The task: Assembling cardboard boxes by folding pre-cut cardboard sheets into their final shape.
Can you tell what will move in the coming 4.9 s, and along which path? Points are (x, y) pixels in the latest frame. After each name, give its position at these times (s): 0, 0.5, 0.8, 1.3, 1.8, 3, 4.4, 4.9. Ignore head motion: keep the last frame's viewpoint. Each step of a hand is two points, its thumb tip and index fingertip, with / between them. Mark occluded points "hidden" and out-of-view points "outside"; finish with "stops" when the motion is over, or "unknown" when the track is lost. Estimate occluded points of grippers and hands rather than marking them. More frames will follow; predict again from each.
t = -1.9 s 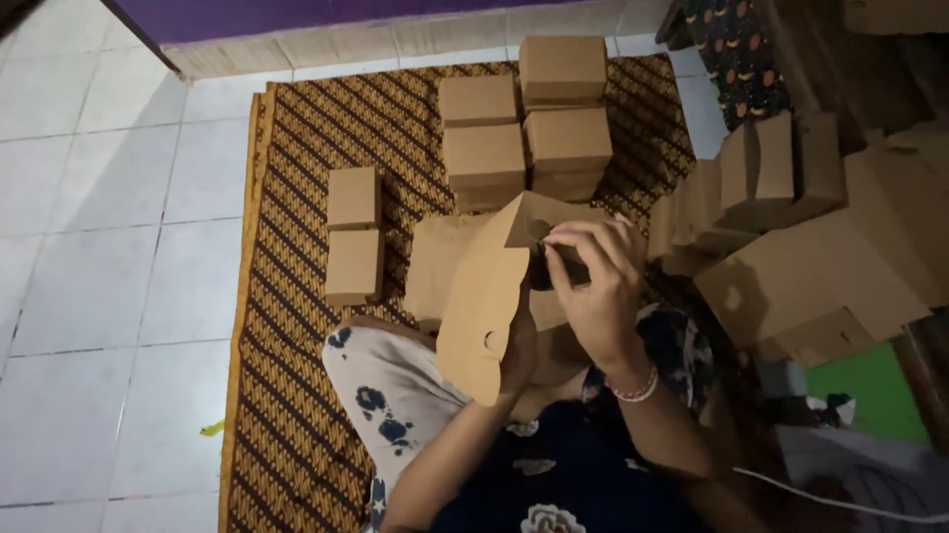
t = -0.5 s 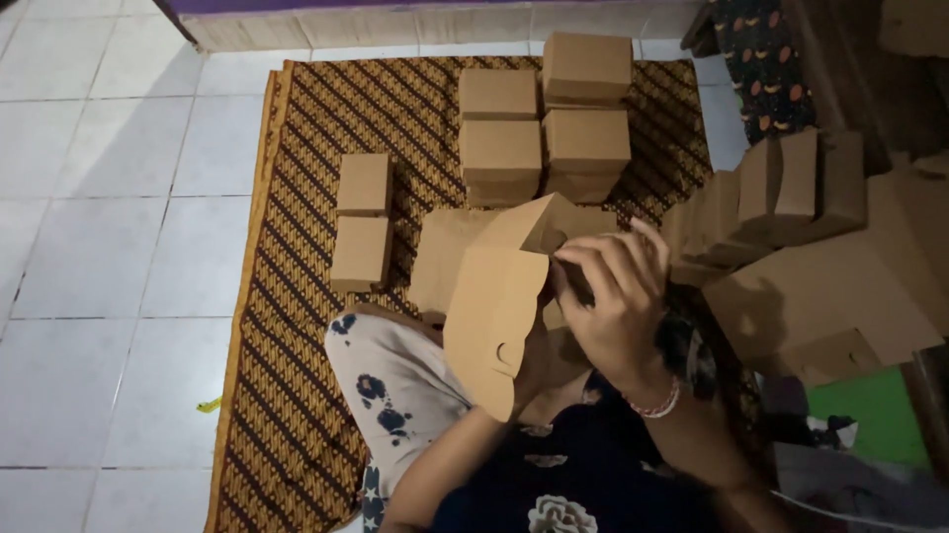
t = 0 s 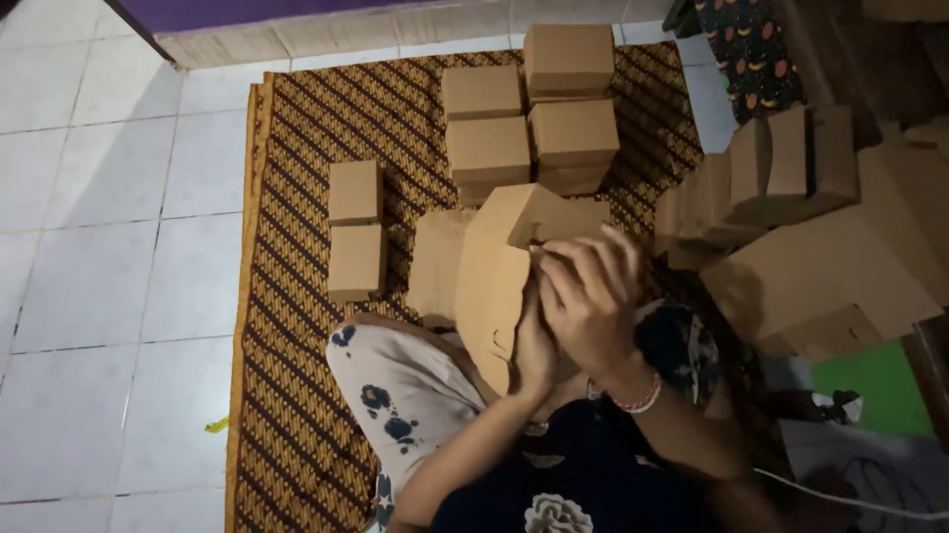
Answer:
brown cardboard box with scalloped lid: (504, 274) (485, 236) (501, 247) (530, 275) (540, 295) (524, 273) (511, 273) (528, 283)
left hand: (544, 278)/(544, 263) (522, 241)/(485, 238) (549, 251)/(523, 252) (550, 265)/(559, 255) (500, 257)/(508, 263) (534, 273)/(530, 253) (563, 287)/(554, 243) (535, 283)/(542, 263)
right hand: (540, 259)/(536, 256) (518, 272)/(501, 256) (494, 289)/(490, 288) (556, 229)/(558, 233) (558, 243)/(561, 245) (562, 246)/(569, 251) (563, 270)/(563, 255) (577, 247)/(575, 248)

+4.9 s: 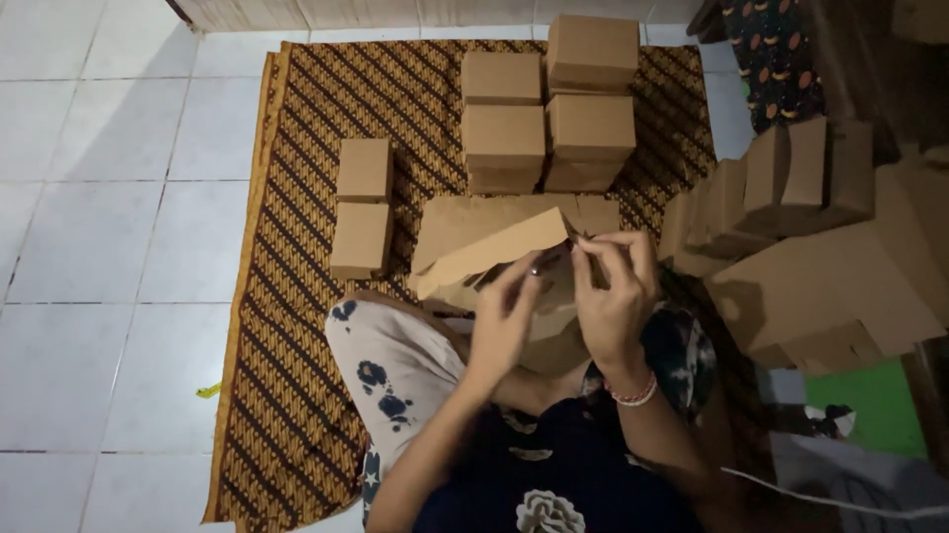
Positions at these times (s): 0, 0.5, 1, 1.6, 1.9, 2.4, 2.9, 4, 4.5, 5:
brown cardboard box with scalloped lid: (526, 274) (550, 272) (586, 271) (579, 259) (548, 262) (527, 271) (521, 290) (517, 302) (520, 285) (523, 275)
left hand: (533, 274)/(542, 255) (450, 260)/(476, 257) (475, 294)/(471, 304) (504, 306)/(492, 269) (475, 282)/(476, 221) (477, 280)/(481, 227) (483, 280)/(459, 233) (491, 279)/(474, 233) (504, 273)/(478, 226) (533, 273)/(519, 262)
right hand: (579, 242)/(576, 242) (634, 230)/(630, 241) (673, 231)/(675, 238) (702, 235)/(711, 232) (613, 243)/(662, 193) (541, 243)/(537, 212) (559, 250)/(529, 241) (523, 267)/(530, 244) (527, 247)/(538, 246) (537, 232)/(540, 232)

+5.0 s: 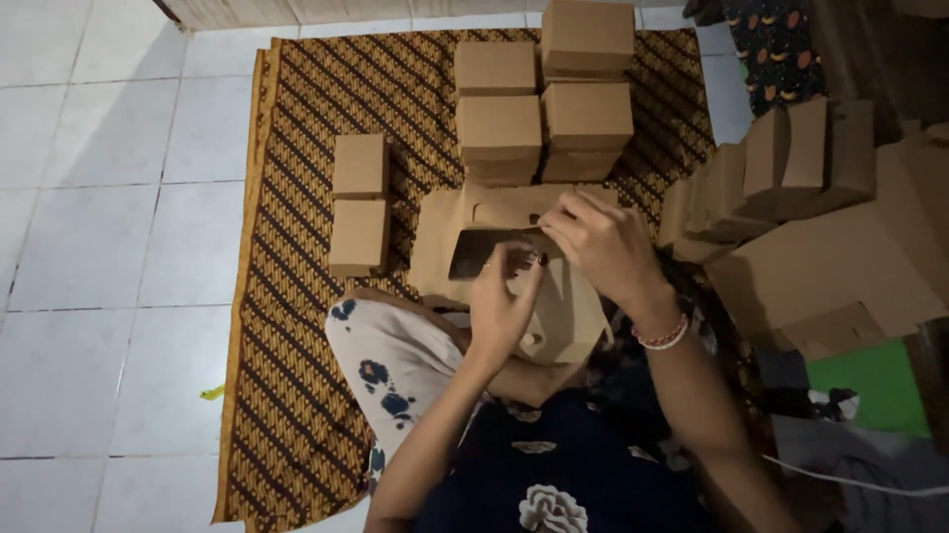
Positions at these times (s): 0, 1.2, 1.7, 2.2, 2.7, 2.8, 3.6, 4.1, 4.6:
brown cardboard box with scalloped lid: (534, 264) (537, 257) (532, 257) (529, 255) (523, 253) (523, 253) (522, 257) (511, 247) (512, 247)
left hand: (544, 261)/(530, 250) (542, 238)/(553, 253) (525, 238)/(540, 259) (522, 239)/(539, 251) (507, 243)/(517, 243) (504, 247)/(513, 245) (516, 249)/(516, 253) (499, 241)/(500, 242) (496, 229)/(504, 222)
right hand: (546, 220)/(550, 219) (553, 224)/(559, 229) (546, 222)/(554, 228) (540, 228)/(549, 233) (530, 238)/(536, 239) (529, 238)/(532, 236) (528, 239)/(523, 171) (548, 226)/(544, 190) (539, 287)/(553, 262)

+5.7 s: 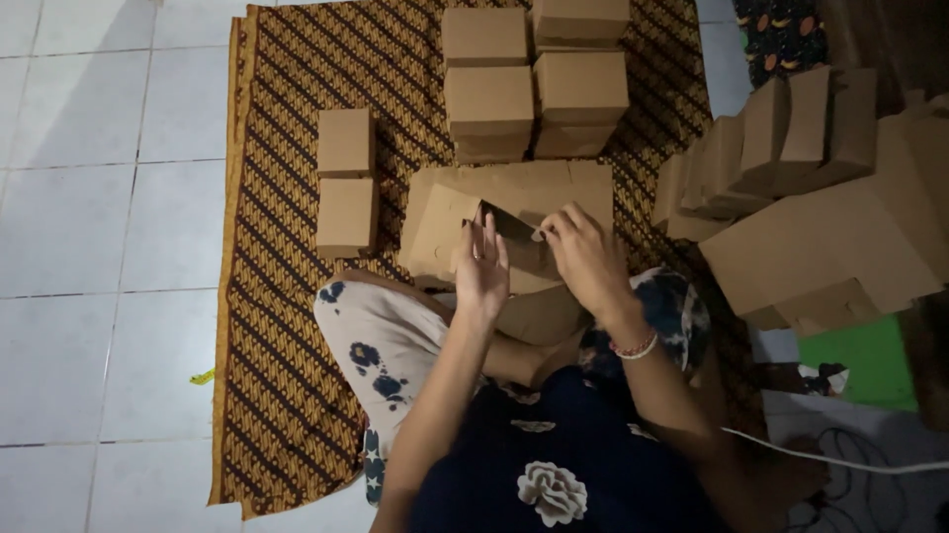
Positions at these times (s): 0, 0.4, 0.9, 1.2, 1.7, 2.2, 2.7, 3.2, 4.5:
brown cardboard box with scalloped lid: (497, 244) (504, 257) (506, 261) (509, 271) (506, 261) (510, 258) (507, 250) (519, 236) (543, 248)
left hand: (466, 222)/(477, 211) (515, 239)/(509, 229) (549, 251)/(553, 251) (537, 238)/(542, 241) (531, 232)/(535, 236) (528, 233)/(535, 237) (516, 230)/(526, 230) (489, 224)/(496, 220) (476, 230)/(476, 224)
right hand: (547, 234)/(546, 233) (543, 219)/(550, 224) (544, 218)/(557, 220) (540, 219)/(555, 219) (538, 217)/(552, 215) (538, 216)/(555, 218) (551, 224)/(554, 209) (582, 243)/(599, 209) (623, 221)/(611, 216)

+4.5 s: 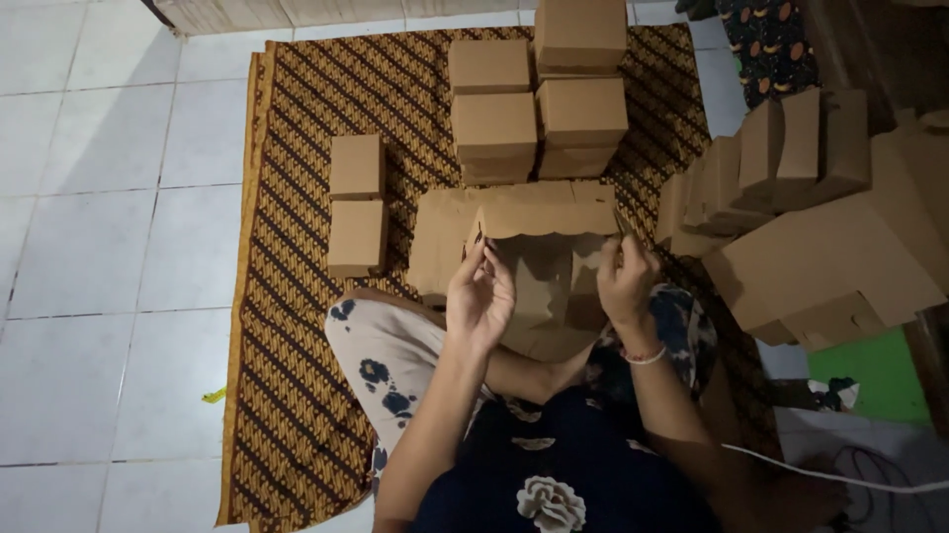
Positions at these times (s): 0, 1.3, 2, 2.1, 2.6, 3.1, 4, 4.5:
brown cardboard box with scalloped lid: (546, 264) (548, 252) (511, 276) (509, 276) (501, 275) (509, 265) (581, 224) (597, 105)
left hand: (479, 245)/(480, 240) (458, 296)/(460, 283) (481, 215)/(442, 237) (459, 208)/(442, 234) (447, 236)/(434, 231) (465, 296)/(484, 302) (524, 340)/(516, 304) (535, 346)/(524, 325)
right hand: (624, 237)/(611, 232) (641, 211)/(673, 188) (574, 284)/(564, 252) (569, 281)/(558, 255) (572, 290)/(538, 264) (530, 311)/(555, 258) (619, 240)/(643, 224) (636, 111)/(650, 97)

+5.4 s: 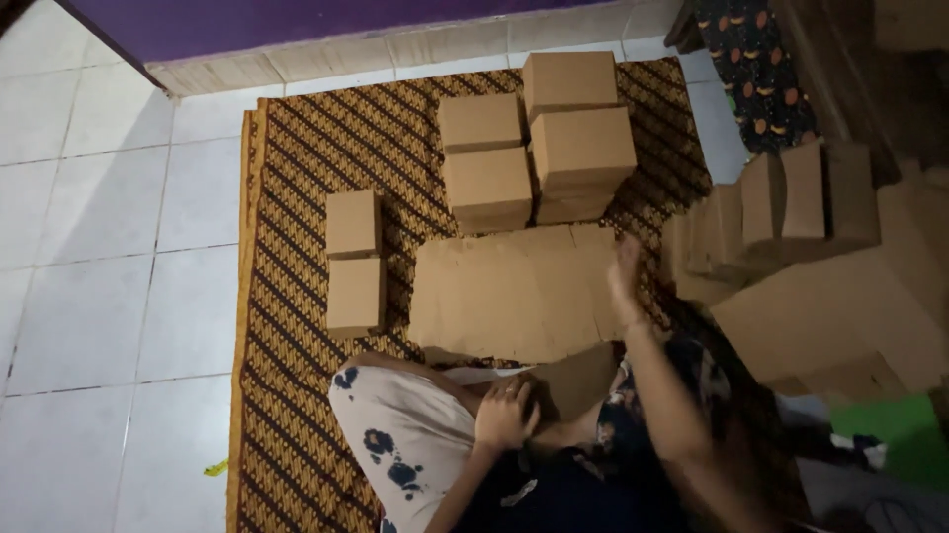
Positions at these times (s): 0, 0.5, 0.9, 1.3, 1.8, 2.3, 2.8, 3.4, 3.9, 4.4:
flat pre-cut cardboard sheet: (516, 293) (516, 293) (532, 354) (535, 349) (533, 466) (537, 462) (554, 460) (556, 528) (550, 490) (557, 501)
left hand: (536, 404)/(527, 382) (540, 411)/(530, 385) (541, 415)/(533, 386) (528, 401)/(525, 385) (567, 385)/(527, 334) (527, 368)/(517, 337) (462, 413)/(469, 371) (485, 427)/(475, 372) (504, 405)/(511, 453) (502, 391)/(519, 450)
right hand: (614, 247)/(624, 230) (600, 314)/(620, 306) (619, 316)/(622, 322) (620, 316)/(618, 299) (610, 366)/(607, 343) (571, 412)/(549, 384) (597, 369)/(591, 328) (592, 358)/(585, 363) (597, 388)/(588, 392) (580, 423)/(568, 420)

